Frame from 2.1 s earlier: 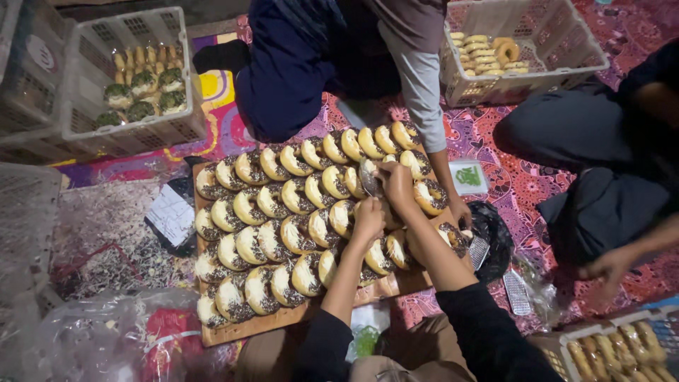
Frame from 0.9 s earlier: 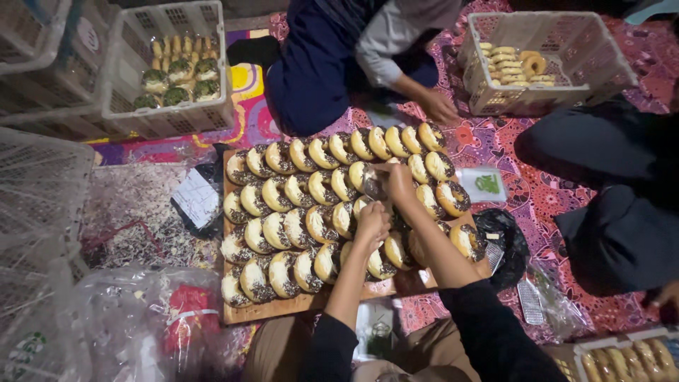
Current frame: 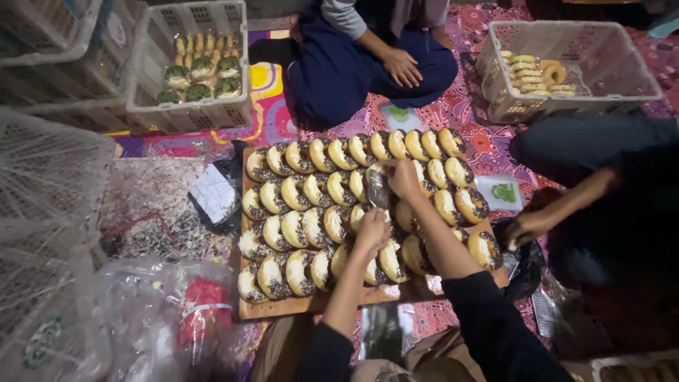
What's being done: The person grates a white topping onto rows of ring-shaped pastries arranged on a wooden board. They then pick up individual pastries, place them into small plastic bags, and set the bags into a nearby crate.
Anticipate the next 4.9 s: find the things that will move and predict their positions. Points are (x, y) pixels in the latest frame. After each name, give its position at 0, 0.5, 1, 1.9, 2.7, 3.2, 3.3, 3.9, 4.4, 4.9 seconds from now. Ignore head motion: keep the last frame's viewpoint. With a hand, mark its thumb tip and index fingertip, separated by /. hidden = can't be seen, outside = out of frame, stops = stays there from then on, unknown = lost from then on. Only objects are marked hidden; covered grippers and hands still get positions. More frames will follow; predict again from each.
small metal hand grater: (378, 187) (358, 185) (357, 204) (330, 199) (304, 203) (292, 197) (288, 201) (270, 199) (247, 209) (248, 209)
small piece of white cheese: (388, 170) (376, 176) (362, 183) (337, 178) (312, 176) hidden hidden hidden hidden hidden
left hand: (383, 215)/(384, 220) (362, 206)/(369, 211) (362, 228)/(364, 236) (335, 224)/(338, 230) (311, 229)/(319, 233) (302, 217)/(305, 223) (299, 224)/(305, 231) (283, 223)/(285, 229) (256, 232)/(260, 237) (260, 227)/(263, 234)
right hand: (384, 170)/(381, 161) (374, 191)/(363, 181) (366, 185)/(362, 175) (340, 178)/(336, 167) (315, 177)/(312, 167) (298, 185)/(289, 176) (295, 183)/(287, 174) (281, 190)/(274, 182) (256, 192)/(250, 187) (256, 196)/(251, 189)

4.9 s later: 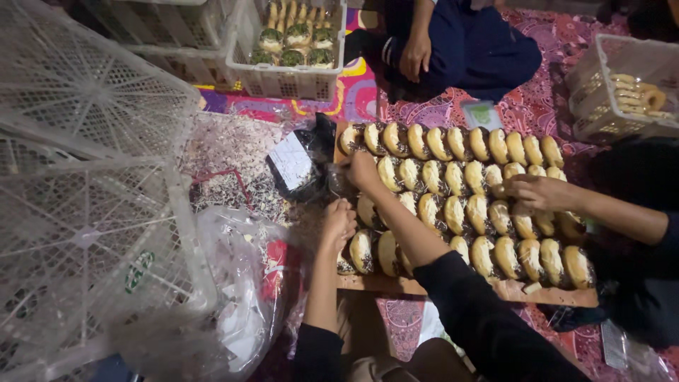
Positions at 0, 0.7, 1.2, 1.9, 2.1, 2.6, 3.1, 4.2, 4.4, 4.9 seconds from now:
small metal hand grater: (337, 180) (330, 188) (445, 173) (480, 178) (482, 179) (479, 176) (480, 178) (480, 185) (481, 187) (483, 189)
small piece of white cheese: hidden hidden (459, 150) (483, 175) (482, 175) (479, 170) (480, 171) (472, 166) stops
left hand: (345, 200)/(348, 208) (333, 212)/(338, 219) (439, 205)/(444, 213) (480, 202)/(483, 210) (479, 205)/(482, 212) (476, 201)/(483, 213) (478, 201)/(482, 212) (475, 210)/(479, 219) (477, 210)/(482, 220) (477, 216)/(481, 225)
right hand: (342, 170)/(338, 162) (334, 164)/(334, 159) (466, 154)/(464, 147) (483, 176)/(487, 169) (481, 175)/(483, 169) (487, 172)/(485, 166) (480, 174)/(480, 166) (470, 177)/(473, 167) (469, 178)/(472, 167) (473, 171)/(476, 164)

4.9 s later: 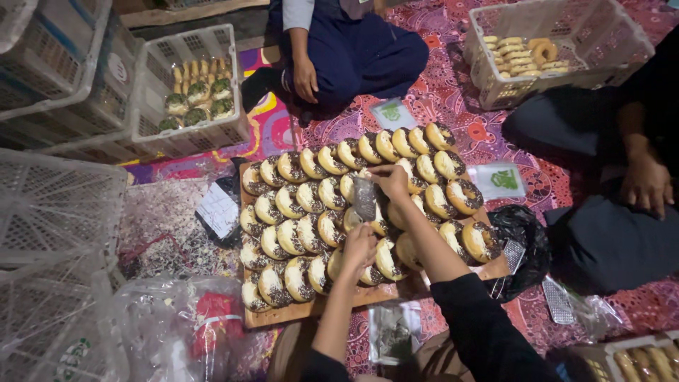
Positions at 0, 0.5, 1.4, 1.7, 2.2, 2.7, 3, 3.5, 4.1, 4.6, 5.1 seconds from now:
small metal hand grater: (364, 198) (352, 202) (329, 337) (338, 337) (338, 310) (307, 213) (321, 198) (394, 188) (392, 177) stops
small piece of white cheese: (365, 173) (390, 168) (479, 328) (490, 377) (482, 328) (453, 247) (448, 225) (397, 181) (396, 173) (396, 173) hidden
left hand: (367, 225)/(371, 234) (356, 230)/(364, 239) (330, 368)/outside (339, 369)/outside (337, 345)/(344, 361) (302, 252)/(317, 269) (314, 234)/(326, 250) (392, 211)/(402, 227) (393, 201)/(399, 217) stops
right hand: (368, 177)/(370, 170) (401, 167)/(397, 167) (500, 326)/(489, 322) (512, 374)/(504, 372) (493, 338)/(490, 333) (450, 247)/(450, 240) (445, 230)/(442, 221) (401, 185)/(403, 177) (401, 177)/(398, 168) stops

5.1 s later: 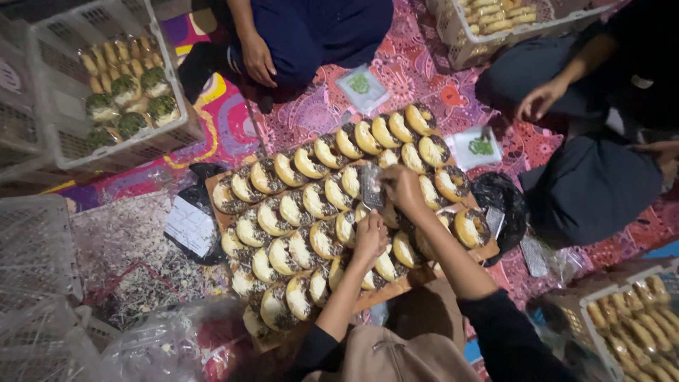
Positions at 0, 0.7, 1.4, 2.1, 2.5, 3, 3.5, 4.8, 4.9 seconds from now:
small metal hand grater: (371, 187) (376, 194) (379, 212) outside (512, 357) (511, 326) stops
doughnut with chocolate and cheese topping: (472, 227) (472, 227) (472, 227) (472, 227) (472, 227) (472, 227) (472, 227) (464, 241) (465, 241)
small clear plastic bag with green logo: (394, 334) (394, 334) (394, 334) (394, 334) (394, 334) (394, 334) (396, 327) (322, 362) (332, 366)
left hand: (374, 211)/(380, 226) (370, 206)/(377, 222) (369, 212)/(375, 227) outside (480, 321)/(480, 332) outside (383, 368)/(369, 353) (302, 353)/(309, 342) (309, 357)/(319, 342)
right hand: (384, 181)/(377, 175) (382, 185)/(377, 173) (383, 185)/(374, 174) (398, 361)/(397, 352) (479, 303)/(474, 295) (395, 329)/(391, 316) (391, 326)/(392, 322) (461, 263)/(515, 243) (445, 258)/(511, 253)

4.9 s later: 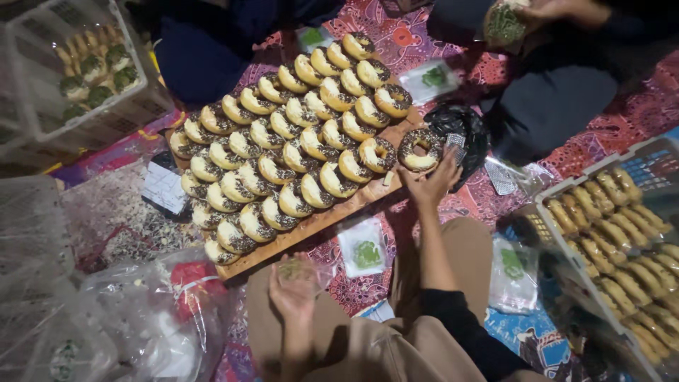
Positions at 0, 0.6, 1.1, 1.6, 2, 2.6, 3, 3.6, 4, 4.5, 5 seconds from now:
doughnut with chocolate and cheese topping: (420, 151) (367, 274) (352, 277) (343, 270) (316, 268) (328, 255) (369, 325) (355, 284) (310, 302) (312, 325) (337, 254)
small clear plastic bag with green logo: (297, 275) (316, 265) (294, 300) (295, 292) (282, 315) (320, 274) (363, 343) (352, 299) (307, 316) (310, 326) (336, 255)
left hand: (275, 269)/(286, 258) (297, 247)/(317, 228) (306, 270)/(308, 241) (297, 263)/(283, 231) (302, 295)/(306, 238) (327, 269)/(327, 240) (354, 285)/(354, 283) (349, 319)/(346, 309) (285, 281)/(284, 279) (275, 354)/(287, 349) (339, 259)/(321, 249)
right hand: (401, 168)/(459, 148) (361, 298)/(409, 238) (349, 299)/(386, 241) (339, 299)/(377, 243) (314, 306)/(341, 239) (351, 287)/(370, 241) (371, 303)/(354, 274) (375, 300)/(372, 292) (372, 276)/(354, 241) (340, 318)/(338, 324) (372, 254)/(374, 253)

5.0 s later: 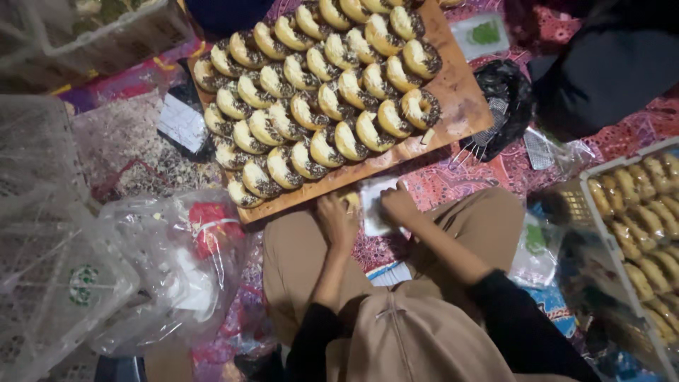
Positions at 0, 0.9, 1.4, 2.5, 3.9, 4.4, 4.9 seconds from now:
doughnut with chocolate and cheese topping: (420, 108) (441, 86) (454, 114) (395, 216) (490, 291) (440, 264) (328, 223)
small clear plastic bag with green logo: (379, 206) (322, 184) (340, 164) (363, 182) (432, 239) (402, 235) (326, 224)
left hand: (352, 207)/(335, 195) (291, 184)/(309, 171) (312, 162)/(336, 151) (352, 187)/(347, 136) (414, 218)/(403, 211) (386, 232)/(387, 226) (304, 236)/(299, 242)
right hand: (384, 205)/(386, 205) (425, 112)/(461, 81) (429, 140)/(488, 96) (380, 210)/(449, 161) (437, 227)/(428, 212) (475, 184)/(466, 162) (361, 222)/(360, 220)

